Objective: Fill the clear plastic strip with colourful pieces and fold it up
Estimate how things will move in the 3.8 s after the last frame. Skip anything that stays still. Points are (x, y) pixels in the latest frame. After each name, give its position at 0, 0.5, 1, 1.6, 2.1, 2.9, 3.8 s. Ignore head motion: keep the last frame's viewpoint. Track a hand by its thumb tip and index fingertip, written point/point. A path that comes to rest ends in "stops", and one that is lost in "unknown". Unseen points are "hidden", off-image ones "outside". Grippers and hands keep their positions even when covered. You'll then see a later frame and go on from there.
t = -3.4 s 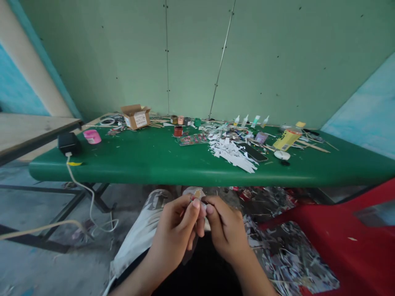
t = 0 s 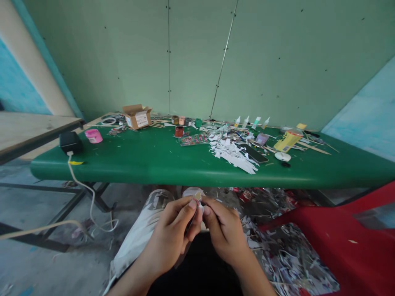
clear plastic strip with colourful decoration: (193, 226) (193, 225) (195, 213) (194, 230) (195, 235) (192, 241) (192, 240)
small dark and red cutting tool: (203, 205) (203, 203) (215, 205) (208, 210) (204, 206) stops
left hand: (197, 197)/(197, 223) (198, 198)/(197, 222) (199, 192)/(204, 201) (197, 192)/(195, 211) (200, 197)/(192, 220) stops
right hand: (204, 209)/(190, 199) (204, 207)/(191, 194) (206, 203)/(209, 215) (210, 199)/(209, 220) (205, 204)/(207, 225) (204, 204)/(205, 229) (206, 204)/(210, 227)

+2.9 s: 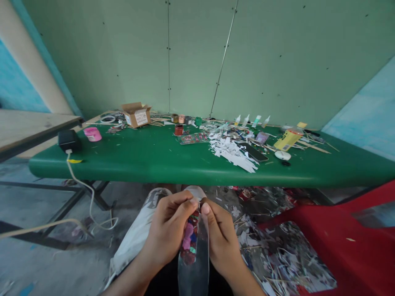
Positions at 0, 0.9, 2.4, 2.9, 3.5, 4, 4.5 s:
clear plastic strip with colourful decoration: (191, 240) (191, 239) (193, 235) (193, 234) (190, 233) (191, 231) (192, 231)
small dark and red cutting tool: (202, 204) (203, 204) (206, 205) (206, 206) (204, 206) (208, 202) (221, 198)
left hand: (197, 199)/(190, 219) (199, 198)/(188, 220) (202, 201)/(196, 219) (202, 201)/(197, 219) (201, 201)/(193, 219) (201, 198)/(194, 215) (200, 197)/(196, 211)
right hand: (203, 203)/(205, 227) (206, 203)/(209, 226) (206, 206)/(205, 223) (205, 207)/(204, 224) (201, 209)/(202, 225) (209, 198)/(208, 214) (208, 196)/(206, 206)

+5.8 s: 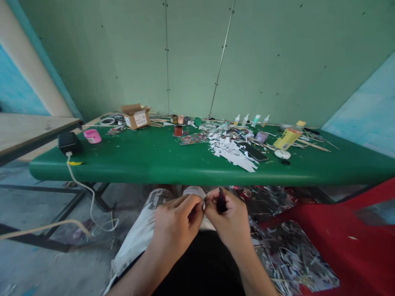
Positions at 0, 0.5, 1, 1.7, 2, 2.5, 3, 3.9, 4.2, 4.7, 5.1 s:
clear plastic strip with colourful decoration: (195, 210) (180, 211) (191, 221) (193, 223) (192, 224) (191, 224) (197, 227) (191, 227) stops
small dark and red cutting tool: (221, 201) (235, 191) (210, 198) (205, 201) (203, 201) (205, 202) (221, 198) (206, 206) (206, 205) (206, 203) (208, 207)
left hand: (195, 203)/(200, 211) (192, 200)/(193, 210) (199, 193)/(194, 205) (199, 193)/(194, 206) (199, 195)/(195, 207) (203, 195)/(197, 208) (205, 198)/(202, 211) (200, 196)/(198, 210) stops
right hand: (208, 204)/(206, 205) (225, 190)/(223, 193) (210, 200)/(198, 195) (205, 203)/(191, 197) (203, 204)/(190, 198) (204, 202)/(192, 193) (209, 195)/(205, 203) (205, 208)/(191, 197) (206, 207)/(194, 198) (206, 206)/(196, 196) (208, 211)/(194, 197)

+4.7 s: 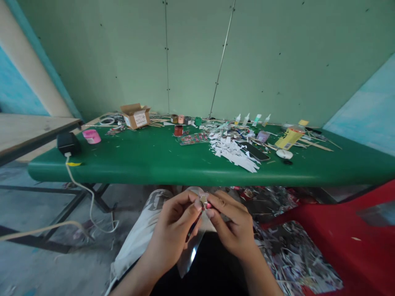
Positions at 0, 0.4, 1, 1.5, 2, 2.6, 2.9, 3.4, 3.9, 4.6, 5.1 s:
clear plastic strip with colourful decoration: (194, 232) (193, 232) (193, 220) (206, 227) (203, 233) (193, 223) (196, 220) (203, 233) (202, 246) (198, 250) (196, 250)
small dark and red cutting tool: (209, 206) (210, 210) (218, 206) (225, 205) (235, 210) (266, 183) (230, 198) (215, 204) (205, 209) (202, 213) (201, 215)
left hand: (202, 199)/(201, 214) (201, 199)/(199, 215) (198, 193)/(197, 205) (207, 201)/(200, 211) (213, 208)/(204, 217) (196, 194)/(192, 209) (200, 194)/(196, 209) (200, 198)/(197, 212) (201, 202)/(199, 216) (199, 203)/(197, 218) (199, 204)/(197, 220)
right hand: (208, 209)/(198, 198) (210, 214)/(196, 199) (214, 205)/(203, 207) (219, 197)/(208, 210) (213, 206)/(210, 211) (254, 179)/(254, 182) (220, 194)/(216, 205) (214, 204)/(212, 220) (207, 209)/(209, 232) (203, 212)/(202, 236) (200, 214)/(202, 236)

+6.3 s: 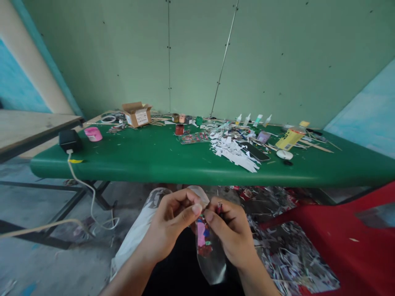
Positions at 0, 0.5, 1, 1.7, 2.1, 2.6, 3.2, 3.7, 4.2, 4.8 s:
clear plastic strip with colourful decoration: (204, 234) (195, 240) (195, 243) (192, 247) (191, 247) (189, 248) (189, 249) (190, 249) (195, 237) (193, 219)
small dark and red cutting tool: (219, 208) (209, 207) (206, 207) (203, 209) (203, 210) (201, 211) (202, 212) (202, 212) (204, 206) (215, 202)
left hand: (202, 203)/(202, 213) (201, 197)/(193, 216) (200, 200)/(194, 219) (199, 201)/(190, 220) (199, 202)/(189, 220) (200, 202)/(189, 220) (201, 205)/(190, 221) (200, 205)/(190, 222) (198, 199)/(191, 218) (200, 191)/(200, 208)
right hand: (205, 207)/(215, 228) (212, 205)/(209, 231) (209, 207)/(206, 230) (205, 209)/(206, 231) (204, 209)/(202, 231) (203, 210)/(203, 232) (204, 212)/(204, 234) (205, 212)/(202, 234) (200, 209)/(208, 227) (219, 198)/(203, 207)

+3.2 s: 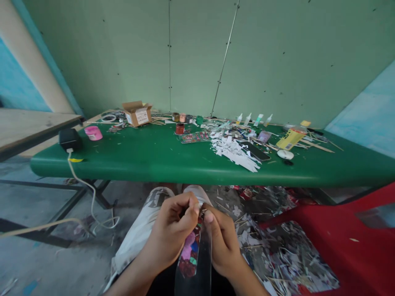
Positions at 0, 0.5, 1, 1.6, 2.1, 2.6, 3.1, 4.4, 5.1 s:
clear plastic strip with colourful decoration: (190, 249) (191, 249) (196, 237) (194, 219) (196, 234) (199, 237) (198, 187) (178, 182) (179, 185)
small dark and red cutting tool: (203, 212) (203, 212) (205, 206) (216, 201) (209, 203) (236, 188) (235, 198) (206, 206) (208, 208)
left hand: (202, 204)/(191, 221) (201, 205)/(190, 222) (199, 199)/(191, 218) (201, 191)/(201, 208) (204, 196)/(205, 216) (211, 199)/(208, 221) (193, 184)/(185, 188) (203, 193)/(194, 213) (204, 197)/(196, 217)
right hand: (205, 212)/(205, 234) (206, 211)/(203, 234) (201, 209)/(208, 227) (220, 198)/(204, 207) (210, 205)/(199, 189) (229, 190)/(218, 189) (216, 194)/(220, 207) (205, 209)/(193, 190) (208, 212)/(195, 191)

